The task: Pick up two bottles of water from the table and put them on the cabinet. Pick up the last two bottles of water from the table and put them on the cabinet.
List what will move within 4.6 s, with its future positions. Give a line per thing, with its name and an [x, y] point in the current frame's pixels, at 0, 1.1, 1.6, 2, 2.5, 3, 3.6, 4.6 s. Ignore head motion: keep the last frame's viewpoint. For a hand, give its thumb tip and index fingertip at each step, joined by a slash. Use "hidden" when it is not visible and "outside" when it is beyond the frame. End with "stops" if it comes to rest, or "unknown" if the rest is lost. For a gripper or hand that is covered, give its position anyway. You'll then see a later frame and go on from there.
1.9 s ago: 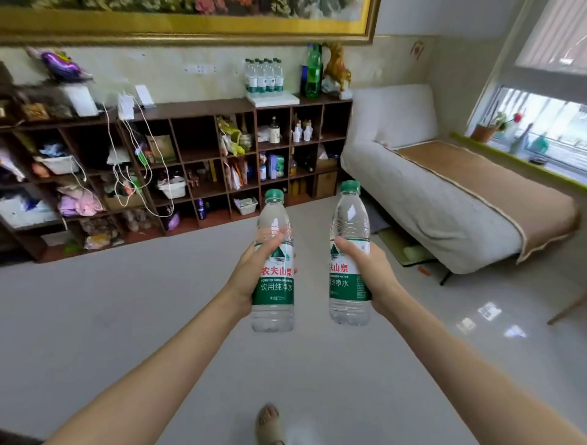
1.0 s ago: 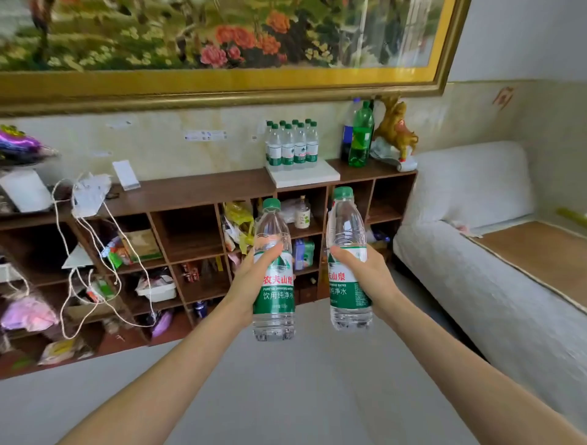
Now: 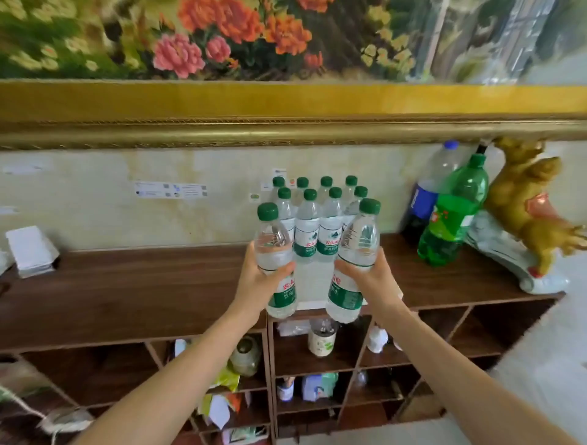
green-capped water bottle: [276, 263] [286, 240] stops
green-capped water bottle: [354, 262] [329, 239] [329, 239] [316, 241] [312, 238] stops
left hand: [294, 266]/[276, 241] [298, 266]/[283, 243] [293, 266]/[279, 247] [291, 268]/[279, 247] [287, 267]/[278, 246] [287, 267]/[278, 246] [262, 303]/[254, 296] [262, 321]/[253, 314]
right hand: [335, 262]/[352, 245] [318, 259]/[329, 234] [316, 262]/[330, 243] [306, 267]/[318, 246] [303, 265]/[314, 243] [302, 264]/[313, 243] [321, 266]/[327, 253] [312, 278]/[322, 256]

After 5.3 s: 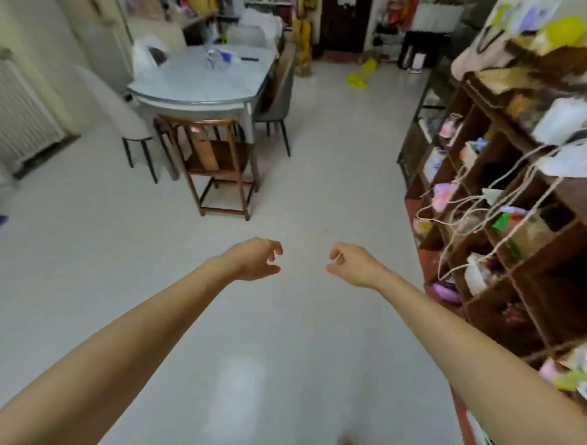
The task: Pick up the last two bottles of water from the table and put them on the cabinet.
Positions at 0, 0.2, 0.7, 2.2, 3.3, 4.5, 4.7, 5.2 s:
green-capped water bottle: hidden hidden [201, 64] [201, 64] [201, 64] [201, 64] [200, 64] [190, 69]
left hand: [280, 267]/[281, 253] [179, 240]/[181, 228] [59, 178]/[57, 175] outside [71, 27]/[78, 29] [182, 42]/[190, 42] [192, 51]/[200, 51] [195, 55]/[197, 56]
right hand: [326, 266]/[331, 259] [229, 231]/[233, 226] [115, 163]/[122, 162] [14, 70]/[20, 69] [82, 32]/[89, 34] [179, 50]/[187, 48] [190, 60]/[200, 56] [188, 61]/[191, 63]

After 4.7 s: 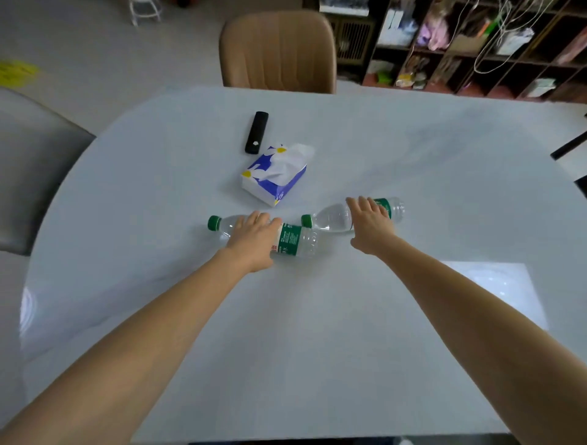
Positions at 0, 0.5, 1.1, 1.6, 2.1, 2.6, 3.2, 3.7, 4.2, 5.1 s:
green-capped water bottle: [264, 235] [270, 255] [279, 305] [293, 312] outside hidden hidden outside outside outside
green-capped water bottle: [354, 216] [354, 259] [350, 302] [361, 308] outside hidden hidden hidden outside outside
left hand: [267, 257]/[277, 223] [259, 258]/[287, 243] [277, 293]/[253, 270] [317, 300]/[298, 291] outside unknown
right hand: [358, 240]/[352, 202] [339, 261]/[363, 241] [331, 307]/[361, 291] [346, 302]/[368, 304] outside unknown

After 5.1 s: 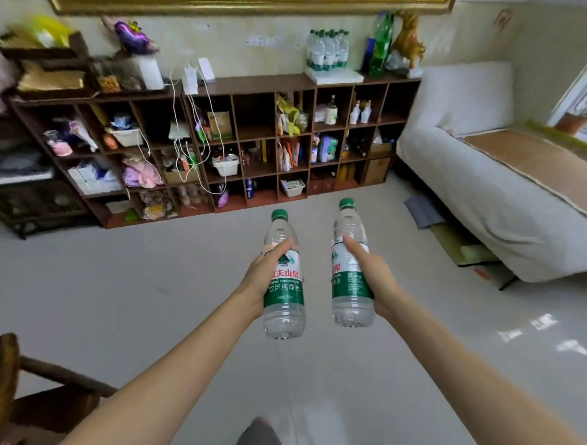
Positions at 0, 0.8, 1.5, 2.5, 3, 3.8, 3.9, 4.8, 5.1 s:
green-capped water bottle: [283, 275] [314, 95] [338, 51] [343, 47] [341, 48] [334, 50] stops
green-capped water bottle: [350, 264] [352, 92] [360, 50] [354, 48] [354, 49] [354, 50] [354, 50] [345, 51] [344, 50]
left hand: [296, 243]/[296, 254] [326, 82]/[320, 87] [345, 43]/[340, 42] [348, 50]/[336, 44] [345, 58]/[336, 54] [331, 64]/[333, 64] [331, 64]/[332, 64] [340, 74]/[338, 76] [340, 74]/[338, 76]
right hand: [339, 240]/[334, 257] [345, 82]/[349, 91] [356, 45]/[360, 48] [350, 53]/[353, 48] [350, 53]/[353, 49] [350, 56]/[353, 50] [350, 56]/[353, 50] [344, 60]/[347, 55] [341, 60]/[344, 53]

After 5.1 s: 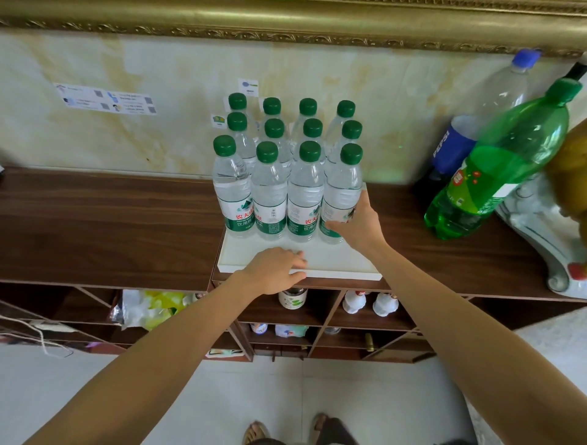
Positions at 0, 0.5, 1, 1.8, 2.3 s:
left hand: [305, 271]/[309, 260] [281, 239]/[271, 242] [280, 217]/[275, 215] [266, 211]/[228, 205] [263, 214]/[228, 206]
right hand: [325, 223]/[348, 194] [325, 235]/[356, 214] [298, 229]/[350, 212] [294, 219]/[354, 220] [295, 220]/[346, 218]

